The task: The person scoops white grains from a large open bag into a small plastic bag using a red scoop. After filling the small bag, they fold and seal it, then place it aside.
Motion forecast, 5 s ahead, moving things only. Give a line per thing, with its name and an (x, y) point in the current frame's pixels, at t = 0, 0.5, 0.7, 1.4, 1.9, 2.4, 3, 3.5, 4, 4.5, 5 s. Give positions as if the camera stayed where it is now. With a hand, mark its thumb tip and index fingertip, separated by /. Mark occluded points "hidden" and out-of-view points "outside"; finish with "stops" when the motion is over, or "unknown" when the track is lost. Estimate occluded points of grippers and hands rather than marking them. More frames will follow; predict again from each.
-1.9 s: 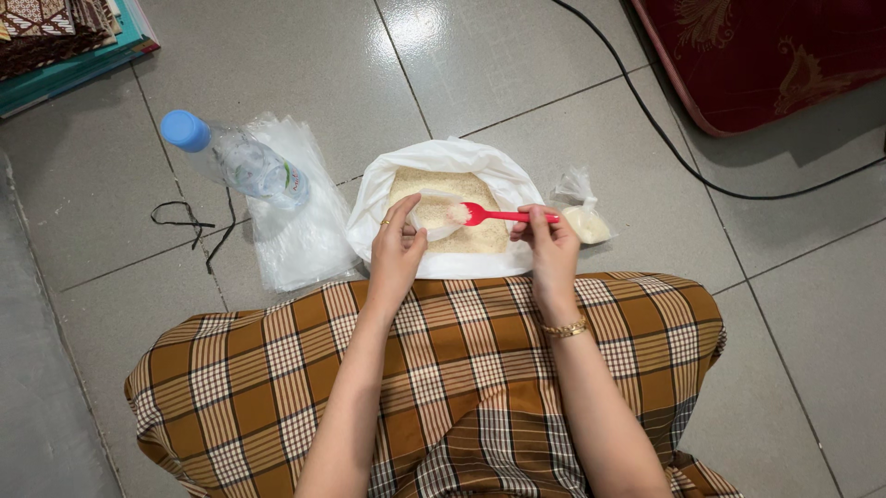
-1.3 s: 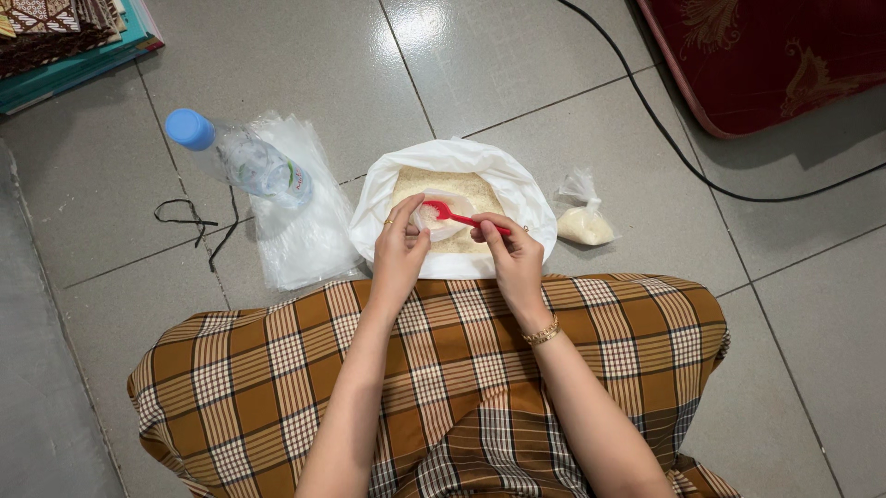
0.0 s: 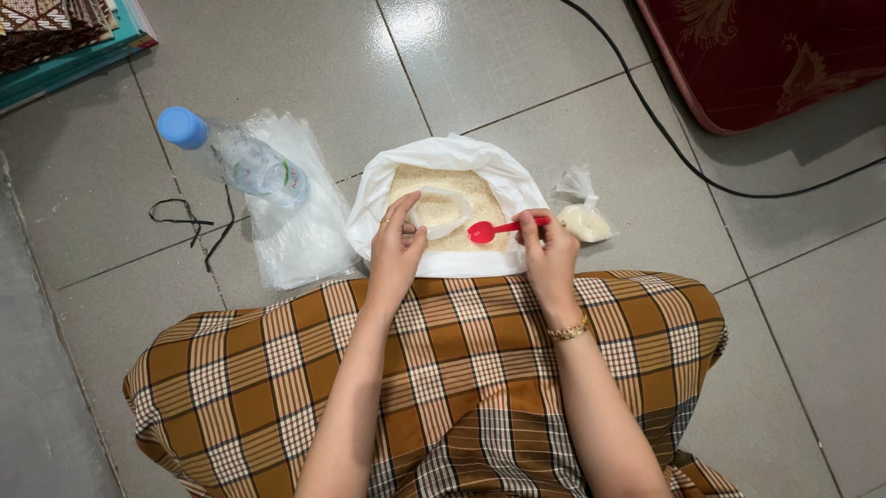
red plastic spoon: (507, 227) (503, 228) (509, 228) (486, 217) (484, 217) (505, 212) (522, 219) (505, 228) (515, 228) (479, 218) (462, 221)
right hand: (523, 215)/(519, 220) (534, 212)/(521, 220) (545, 209)/(531, 219) (518, 210)/(504, 210) (502, 221)/(497, 214) (529, 211)/(520, 208) (539, 210)/(532, 215) (526, 213)/(516, 221) (552, 208)/(536, 217) (511, 213)/(497, 213) (480, 223)/(473, 214)

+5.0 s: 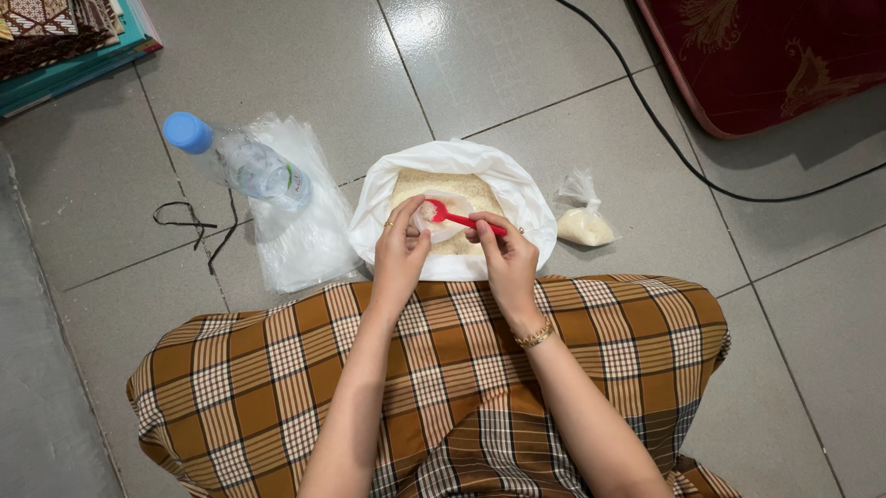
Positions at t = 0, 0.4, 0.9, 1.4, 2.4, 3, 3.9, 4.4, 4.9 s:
red plastic spoon: (462, 220) (464, 216) (525, 214) (489, 235) (543, 229) stops
small clear plastic bag of grains: (442, 220) (441, 219) (443, 215) (444, 215) (443, 220) (445, 224) (463, 239) (462, 242) (466, 246)
left hand: (428, 233)/(422, 196) (428, 232)/(422, 195) (427, 233)/(420, 197) (427, 234)/(423, 197) (430, 238)/(423, 201) (429, 235)/(424, 202) (437, 231)/(441, 224) (441, 222)/(448, 222) (446, 215)/(451, 234)
right hand: (481, 224)/(474, 215) (481, 231)/(478, 221) (555, 212)/(544, 212) (497, 226)/(495, 227) (508, 206)/(516, 190) (468, 218)/(475, 217) (495, 234)/(487, 230) (484, 238)/(484, 234) (483, 239)/(492, 235)

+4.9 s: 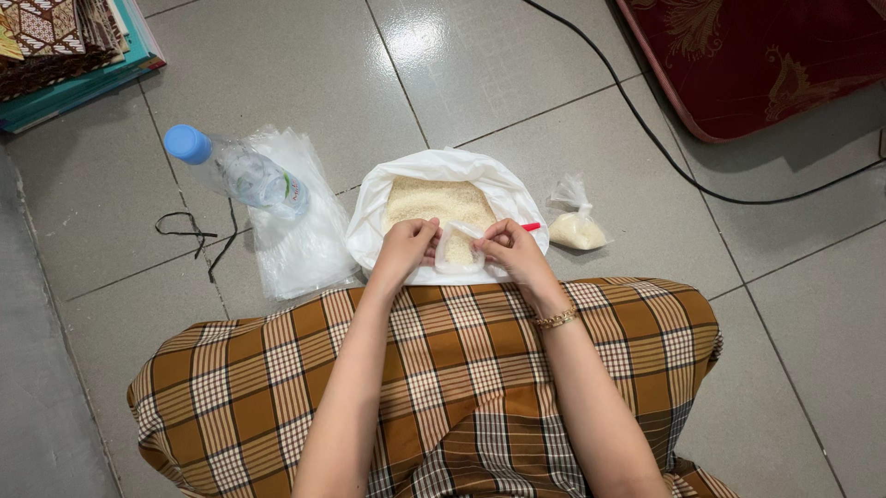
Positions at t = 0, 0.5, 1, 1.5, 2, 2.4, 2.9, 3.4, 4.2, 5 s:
small clear plastic bag of grains: (458, 249) (460, 250) (466, 249) (469, 246) (468, 247) (465, 244) (470, 247) (473, 241) (469, 243) (474, 237)
left hand: (438, 219)/(443, 237) (444, 227)/(445, 231) (459, 242)/(450, 242) (451, 241)/(438, 237) (443, 240)/(432, 241) (453, 256)/(448, 246) (444, 256)/(432, 256) (452, 228)/(451, 216) (448, 225)/(442, 217) (449, 244)/(448, 236)
right hand: (475, 241)/(484, 237) (474, 242)/(475, 240) (475, 233)/(477, 225) (489, 230)/(489, 223) (489, 239)/(491, 238) (485, 250)/(484, 242) (496, 246)/(507, 240) (505, 225)/(495, 222) (480, 240)/(491, 229) (496, 244)/(490, 243)

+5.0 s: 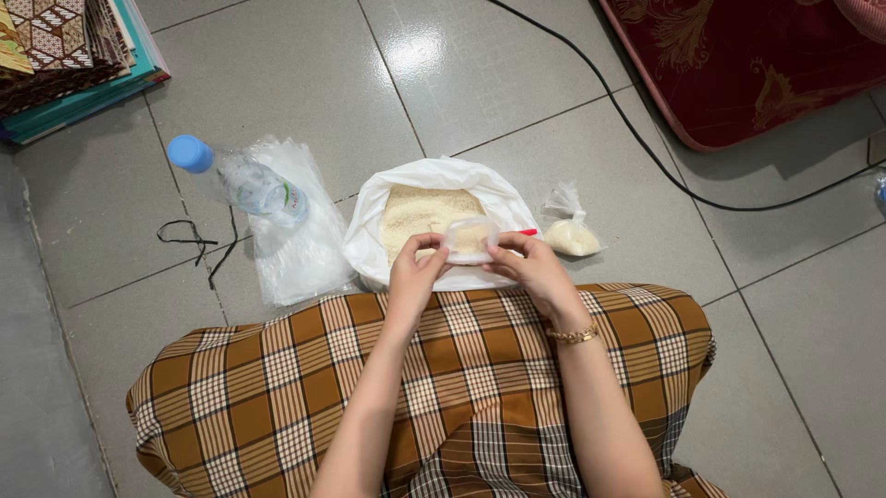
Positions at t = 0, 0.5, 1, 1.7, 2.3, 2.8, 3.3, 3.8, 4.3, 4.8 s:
small clear plastic bag of grains: (469, 241) (476, 253) (472, 246) (475, 255) (473, 248) (478, 240) (481, 252) (481, 252) (489, 264) (479, 252)
left hand: (445, 247)/(444, 239) (458, 261)/(456, 257) (441, 249)/(428, 250) (459, 256)/(454, 248) (447, 237)/(434, 234) (452, 252)/(449, 243) (457, 251)/(444, 264) (456, 250)/(442, 220) (470, 273)/(468, 259) (457, 231)/(443, 228)
right hand: (491, 247)/(485, 247) (494, 239)/(507, 241) (506, 241)/(518, 241) (495, 246)/(498, 248) (502, 234)/(511, 230) (506, 250)/(503, 246) (511, 246)/(524, 251) (519, 234)/(519, 227) (512, 239)/(505, 225) (504, 239)/(511, 235)

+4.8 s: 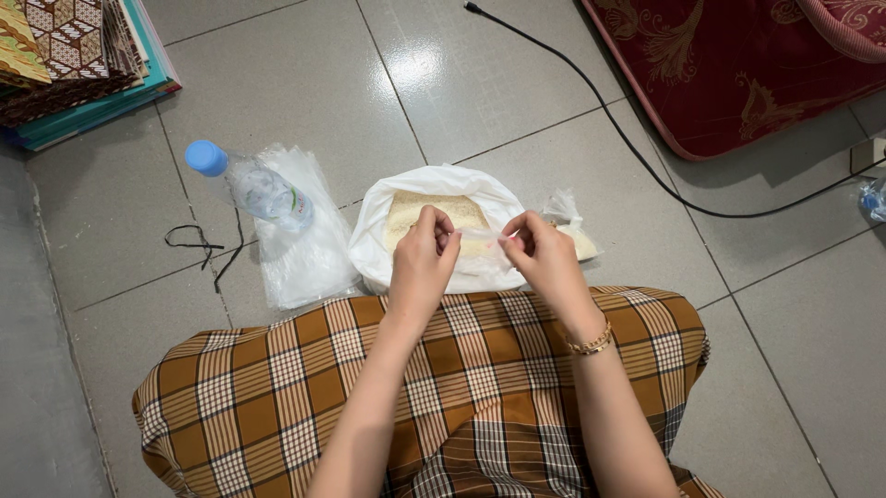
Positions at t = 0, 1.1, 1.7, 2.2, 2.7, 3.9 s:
left hand: (458, 233)/(444, 231) (461, 255)/(450, 258) (453, 242)/(440, 244) (468, 250)/(475, 240) (456, 236)/(448, 223) (446, 242)/(434, 243)
right hand: (502, 242)/(510, 239) (509, 248)/(517, 256) (517, 231)/(523, 236) (504, 248)/(498, 245) (507, 232)/(526, 234) (513, 241)/(525, 241)

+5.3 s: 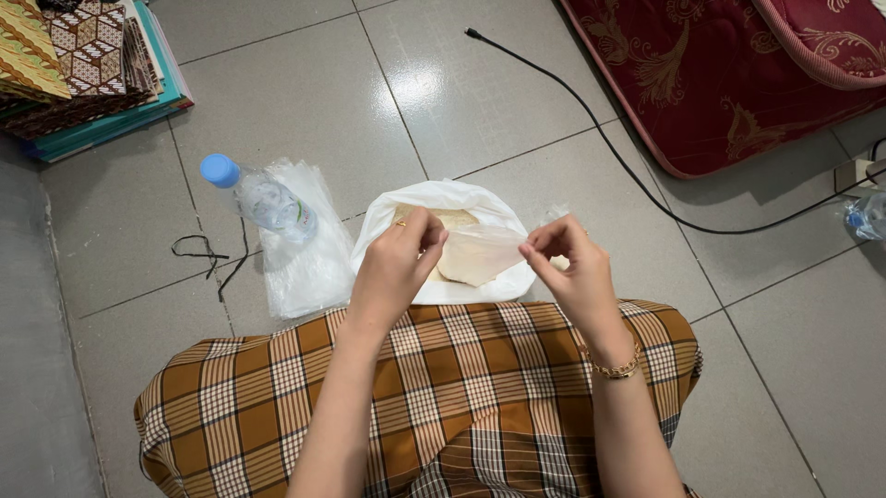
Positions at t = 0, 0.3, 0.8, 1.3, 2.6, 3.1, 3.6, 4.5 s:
small clear plastic bag of grains: (479, 256) (478, 255) (476, 248) (477, 255) (481, 248) (474, 247) (443, 244) (454, 242)
left hand: (446, 237)/(431, 234) (467, 257)/(444, 201) (453, 225)/(448, 218) (493, 215)/(493, 207) (499, 249)/(492, 263) (477, 230)/(479, 252) (431, 208)/(440, 236) (450, 209)/(483, 215)
right hand: (521, 248)/(536, 244) (505, 265)/(528, 209) (512, 234)/(510, 230) (488, 223)/(485, 211) (490, 185)/(486, 189) (507, 181)/(499, 177) (473, 275)/(473, 238) (475, 259)/(479, 231)

